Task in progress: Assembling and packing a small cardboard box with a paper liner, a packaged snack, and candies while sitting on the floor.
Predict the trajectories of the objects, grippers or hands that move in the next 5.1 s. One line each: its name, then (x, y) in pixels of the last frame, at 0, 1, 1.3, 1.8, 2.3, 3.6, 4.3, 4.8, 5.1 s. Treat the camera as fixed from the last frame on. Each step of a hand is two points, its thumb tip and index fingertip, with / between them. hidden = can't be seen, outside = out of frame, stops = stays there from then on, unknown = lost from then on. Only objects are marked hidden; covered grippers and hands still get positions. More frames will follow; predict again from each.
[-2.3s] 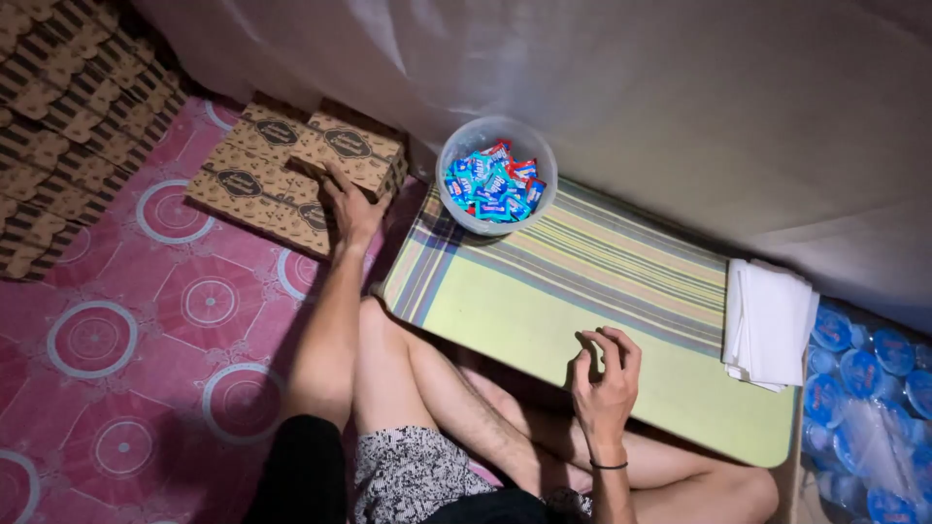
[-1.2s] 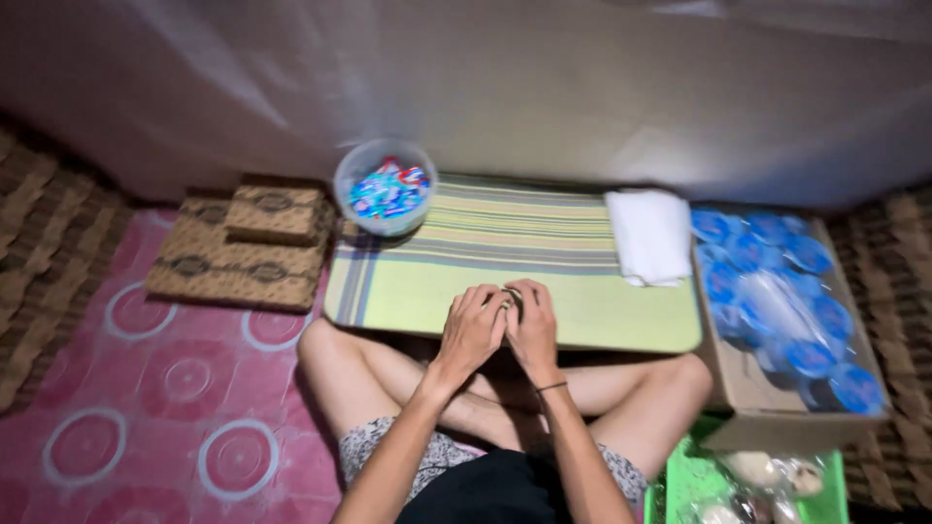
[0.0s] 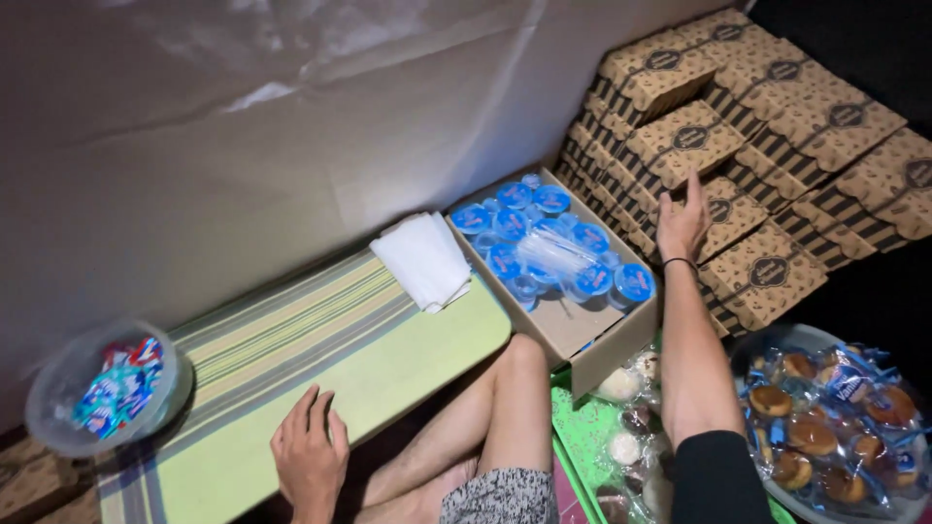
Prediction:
patterned brown cardboard snack box: (684, 147) (647, 169) (482, 241) (307, 364) (308, 381) (307, 356) (308, 353) stops
left hand: (333, 417)/(326, 395) (333, 417)/(326, 394) (337, 415)/(323, 393) (313, 417)/(246, 397) (330, 447)/(268, 385) (262, 354)/(231, 340) (291, 343)/(302, 346) (283, 346)/(297, 358) (276, 347)/(289, 355)
right hand: (666, 199)/(695, 165) (620, 218)/(650, 196) (482, 310)/(502, 288) (340, 425)/(342, 401) (380, 391)/(387, 344) (409, 390)/(377, 349) (332, 327)/(314, 322) (331, 328)/(304, 328) (340, 313)/(322, 318)

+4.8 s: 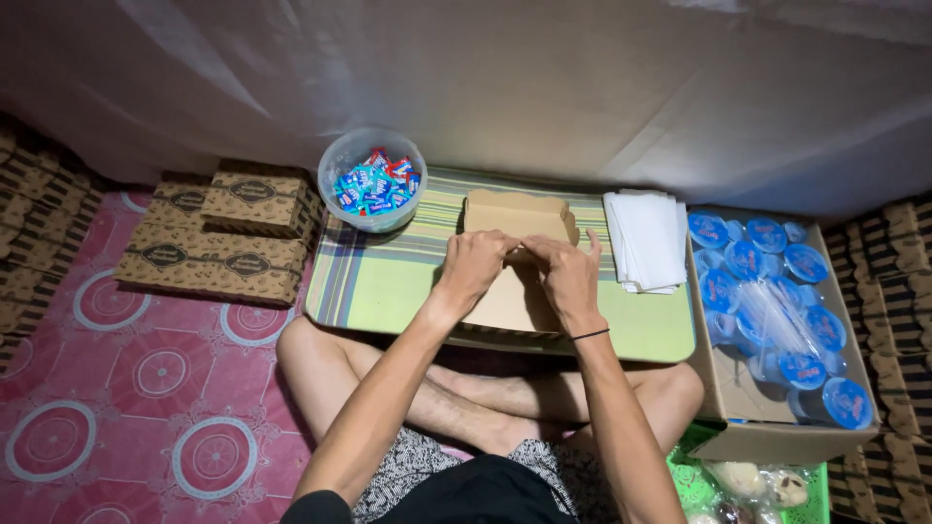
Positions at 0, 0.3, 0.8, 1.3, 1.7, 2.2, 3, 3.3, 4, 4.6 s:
white paper liner: (647, 240) (647, 240) (647, 240) (647, 240) (647, 240) (650, 246) (593, 320) (555, 329) (532, 323) (522, 276)
left hand: (503, 244)/(505, 262) (491, 240)/(495, 254) (492, 251)/(508, 237) (471, 330)/(467, 269) (467, 331)/(468, 269) (466, 332)/(468, 269) (538, 340)/(505, 237) (529, 340)/(526, 285) (495, 345)/(482, 290) (481, 290)/(452, 250)
right hand: (538, 257)/(521, 241) (558, 251)/(541, 244) (561, 261)/(563, 238) (547, 329)/(571, 281) (638, 287)/(639, 276) (658, 270)/(659, 274) (658, 309)/(638, 315) (618, 305)/(603, 305) (579, 316)/(584, 302) (550, 289)/(577, 238)

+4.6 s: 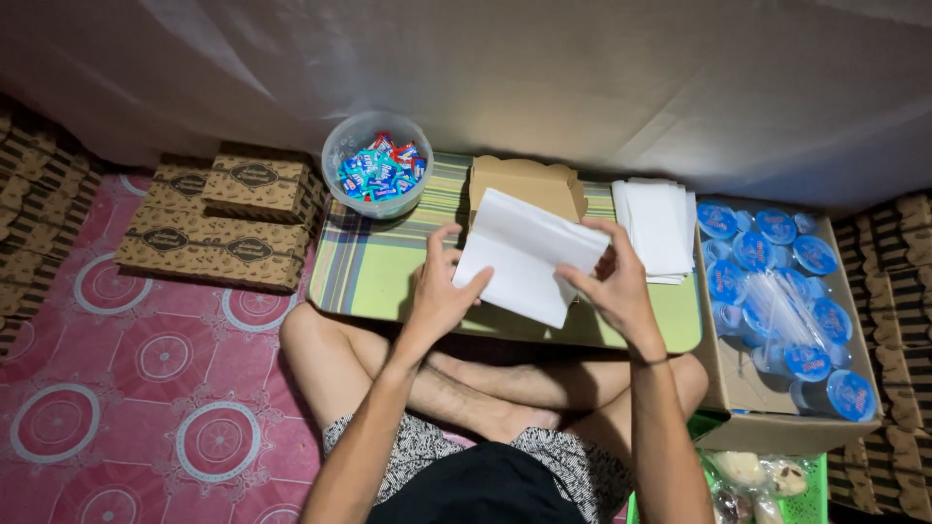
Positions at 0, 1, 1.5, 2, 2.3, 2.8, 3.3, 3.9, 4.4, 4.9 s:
left hand: (486, 271)/(457, 230) (502, 308)/(495, 280) (496, 306)/(491, 288) (490, 305)/(488, 293) (489, 302)/(492, 286) (489, 306)/(489, 296) (498, 264)/(509, 255) (506, 273)/(505, 250) (496, 263)/(499, 247) (493, 287)/(506, 243)
right hand: (556, 272)/(585, 220) (569, 269)/(545, 221) (561, 271)/(553, 234) (554, 253)/(552, 242) (562, 245)/(554, 226) (555, 242)/(552, 224) (546, 257)/(547, 252) (543, 272)/(540, 252) (544, 277)/(543, 249) (545, 284)/(544, 255)

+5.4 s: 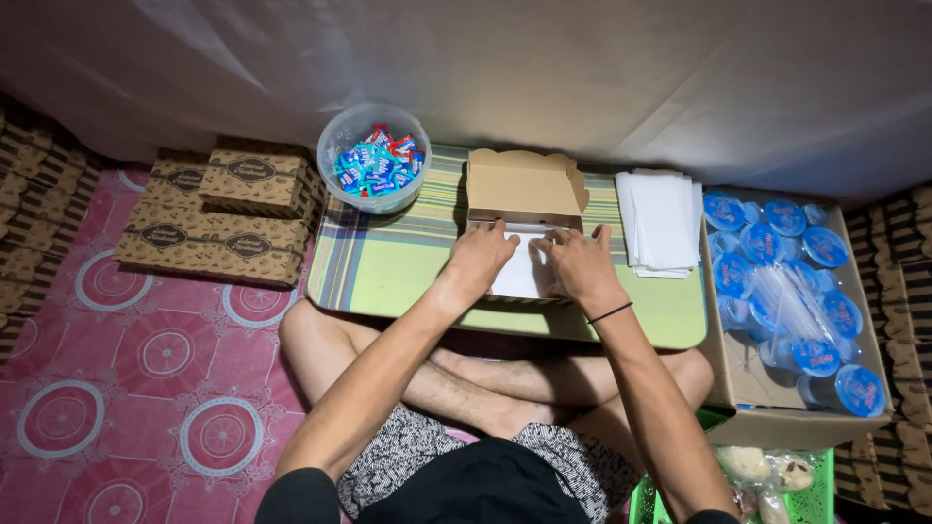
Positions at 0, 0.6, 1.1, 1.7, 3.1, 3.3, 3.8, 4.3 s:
clear water cup with blue lid: (734, 311) (734, 311) (734, 311) (734, 311) (734, 311) (734, 311) (751, 336) (776, 346)
left hand: (480, 280)/(506, 242) (476, 276)/(508, 244) (476, 256)/(474, 238) (433, 233)/(439, 231) (459, 271)/(465, 259) (459, 271)/(465, 258) (458, 271)/(463, 258) (451, 273)/(458, 257)
right hand: (549, 288)/(544, 250) (550, 292)/(544, 252) (589, 255)/(591, 239) (578, 287)/(578, 267) (718, 306)/(716, 291) (734, 324)/(748, 319) (733, 327)/(772, 328) (814, 350)/(826, 347)

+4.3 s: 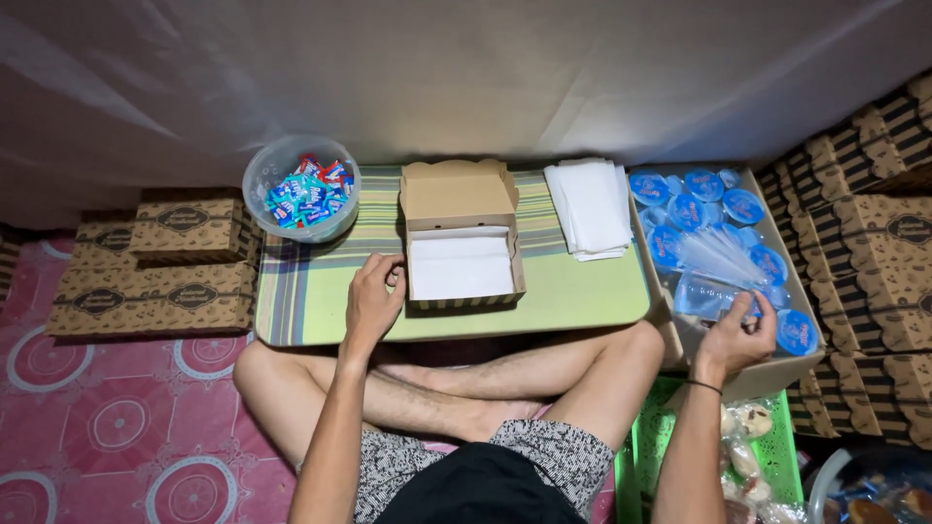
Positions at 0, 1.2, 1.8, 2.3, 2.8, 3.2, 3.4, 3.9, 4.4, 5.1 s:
clear water cup with blue lid: (709, 298) (477, 315) (474, 311) (498, 324) (476, 336) (466, 317) (477, 320) (481, 327) (499, 323) (495, 293)
left hand: (399, 276)/(404, 261) (472, 326)/(442, 279) (475, 313)/(447, 275) (477, 318)/(467, 288) (469, 312)/(461, 297) (473, 320)/(447, 286) (499, 353)/(453, 287) (482, 322)/(466, 291) (451, 300)/(447, 279) (446, 315)/(443, 311)
right hand: (744, 296)/(754, 292) (499, 337)/(502, 292) (496, 325)/(513, 283) (516, 319)/(503, 295) (501, 316)/(479, 311) (483, 341)/(488, 302) (488, 339)/(481, 303) (511, 327)/(519, 284) (516, 327)/(497, 281) (492, 292)/(510, 241)

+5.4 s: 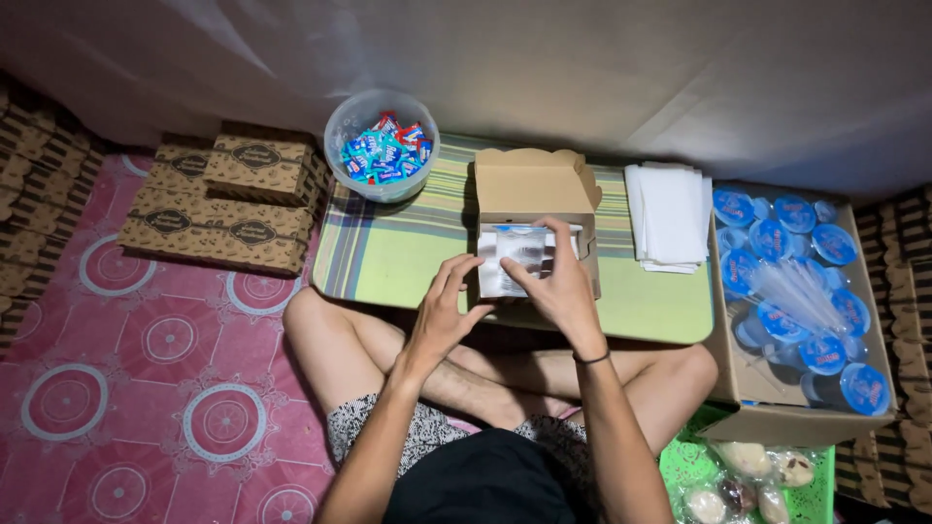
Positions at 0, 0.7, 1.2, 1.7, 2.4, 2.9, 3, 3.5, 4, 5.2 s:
thin clear plastic straw: hidden hidden hidden hidden hidden hidden (796, 290) (806, 297) (817, 306) (815, 305)
right hand: (503, 262)/(537, 226) (509, 260)/(525, 241) (513, 260)/(517, 240) (514, 256)/(522, 234) (802, 313)/(801, 291) (810, 303)/(817, 304) (804, 305)/(812, 303) (810, 307)/(832, 291) (812, 316)/(841, 306) (853, 320)/(861, 299)

